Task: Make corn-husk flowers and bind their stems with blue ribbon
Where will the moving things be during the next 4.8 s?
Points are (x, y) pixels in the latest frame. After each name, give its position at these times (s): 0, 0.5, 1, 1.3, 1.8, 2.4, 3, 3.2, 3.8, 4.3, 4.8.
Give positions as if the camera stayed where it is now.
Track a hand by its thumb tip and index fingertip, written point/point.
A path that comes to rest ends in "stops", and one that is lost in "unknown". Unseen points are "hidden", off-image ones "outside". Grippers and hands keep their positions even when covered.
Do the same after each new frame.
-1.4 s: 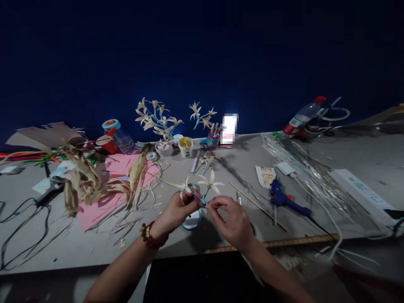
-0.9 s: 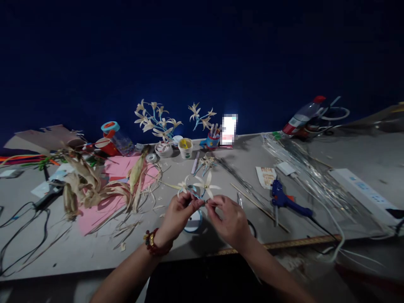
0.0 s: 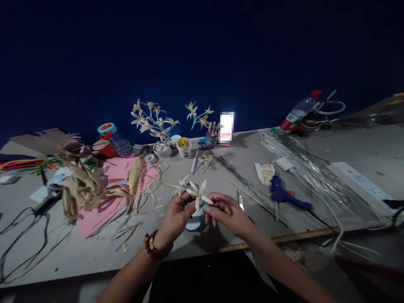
corn-husk flower sprig: (196, 193) (197, 190) (195, 189) (195, 190) (163, 184) (170, 184) (174, 183) (174, 183) (176, 181) (185, 184) (188, 186)
small corn-husk flower with blue stem: hidden hidden hidden hidden hidden hidden (206, 162) (206, 162) (217, 165) (209, 185) (200, 190)
light blue ribbon: (196, 215) (196, 215) (193, 211) (190, 208) (178, 202) (182, 201) (182, 202) (182, 202) (182, 202) (189, 206) (192, 209)
left hand: (203, 201)/(200, 203) (204, 201)/(199, 205) (200, 201)/(193, 205) (197, 201)/(191, 206) (170, 196)/(167, 200) (177, 195)/(173, 200) (178, 195)/(175, 200) (178, 196)/(174, 200) (180, 195)/(176, 200) (190, 198)/(184, 202) (192, 201)/(187, 205)
right hand: (202, 208)/(208, 211) (205, 207)/(209, 211) (203, 206)/(204, 207) (199, 207)/(201, 212) (225, 202)/(224, 207) (217, 185)/(216, 188) (210, 172)/(209, 175) (205, 168)/(206, 169) (214, 169)/(216, 171) (206, 195)/(210, 195) (199, 205)/(202, 198)

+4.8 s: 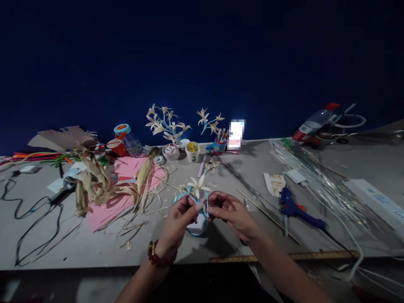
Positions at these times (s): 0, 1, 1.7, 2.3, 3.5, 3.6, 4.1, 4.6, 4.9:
small corn-husk flower with blue stem: (209, 194) (208, 195) (210, 195) hidden (219, 196) stops
blue hot glue gun: (295, 209) (295, 209) (295, 209) (295, 209) (294, 204) (296, 202) (318, 184) (313, 215) (263, 240)
light blue ribbon: (200, 213) (201, 214) (202, 213) (198, 210) (199, 205) (200, 205) (201, 207) stops
right hand: (208, 209)/(210, 203) (210, 206)/(211, 200) (211, 206)/(212, 203) (218, 201)/(219, 202) (304, 215)/(293, 202) (306, 213)/(293, 200) (317, 186)/(309, 194) (298, 220)/(296, 207) (257, 247)/(252, 225)

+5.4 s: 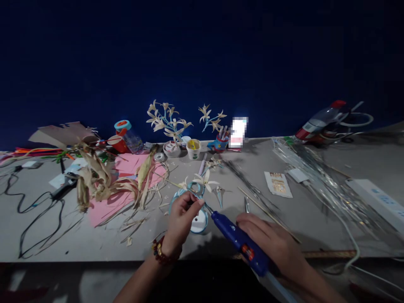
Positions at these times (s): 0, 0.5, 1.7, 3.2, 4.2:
blue hot glue gun: (241, 242) (238, 239) (237, 237) (241, 240) (300, 203)
right hand: (246, 246)/(235, 226) (248, 233)/(236, 226) (249, 229)/(240, 230) (251, 233)/(241, 228) (300, 211)/(296, 202)

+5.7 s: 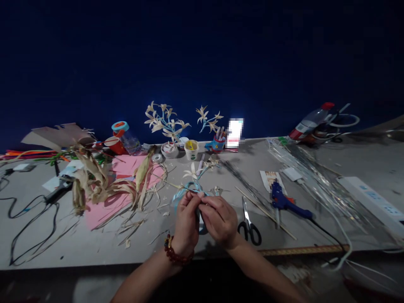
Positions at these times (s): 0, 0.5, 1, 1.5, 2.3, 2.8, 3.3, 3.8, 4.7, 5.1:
corn-husk flower sprig: (194, 178) (195, 181) (202, 187) (201, 196) (199, 205) stops
light blue ribbon: (198, 194) (203, 203) (210, 212) (219, 208) (216, 212) stops
left hand: (202, 193)/(197, 199) (202, 193)/(198, 197) (203, 196)/(201, 199) (208, 204)/(206, 204) (205, 209)/(207, 207) (206, 210)/(207, 210) (204, 208)/(206, 210) stops
right hand: (204, 208)/(197, 208) (208, 213)/(200, 212) (223, 210)/(216, 214) (225, 199)/(228, 200) (221, 204)/(223, 203) (214, 204)/(219, 206) stops

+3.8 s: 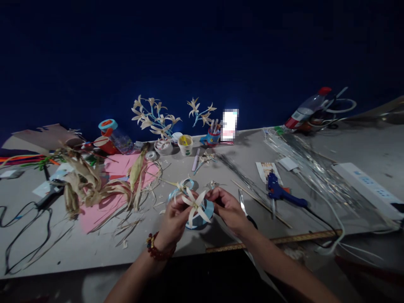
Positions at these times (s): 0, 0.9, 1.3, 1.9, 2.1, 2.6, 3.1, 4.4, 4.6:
corn-husk flower sprig: (195, 205) (195, 205) (195, 205) (194, 203) (194, 203) (193, 204) (189, 204) (177, 217) (177, 211)
light blue ribbon: (208, 209) (208, 209) (208, 209) (208, 209) (208, 209) (208, 210) (207, 209) (193, 222) (193, 220)
right hand: (206, 203)/(213, 202) (206, 204)/(212, 203) (206, 203)/(212, 203) (206, 203)/(213, 203) (207, 203)/(212, 202) (207, 203)/(212, 202) (209, 201)/(213, 200) (209, 213)/(208, 221) (205, 217)/(208, 222)

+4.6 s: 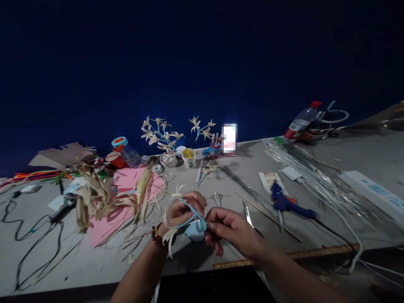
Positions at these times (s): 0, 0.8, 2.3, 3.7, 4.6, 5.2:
corn-husk flower sprig: (182, 219) (186, 210) (189, 205) (188, 202) (191, 203) (191, 203)
small corn-husk flower with blue stem: (217, 198) (217, 198) (217, 198) (213, 200) (206, 200) (206, 199)
light blue ribbon: (196, 228) (197, 221) (200, 219) (199, 218) (201, 222) (201, 223)
left hand: (195, 213)/(202, 219) (191, 218)/(198, 211) (200, 213)/(199, 217) (197, 208)/(195, 208) (205, 215)/(201, 212) (207, 219)/(202, 211)
right hand: (208, 224)/(211, 231) (206, 216)/(209, 219) (208, 217)/(206, 220) (211, 203)/(215, 203) (203, 206)/(210, 211) (204, 207)/(209, 212)

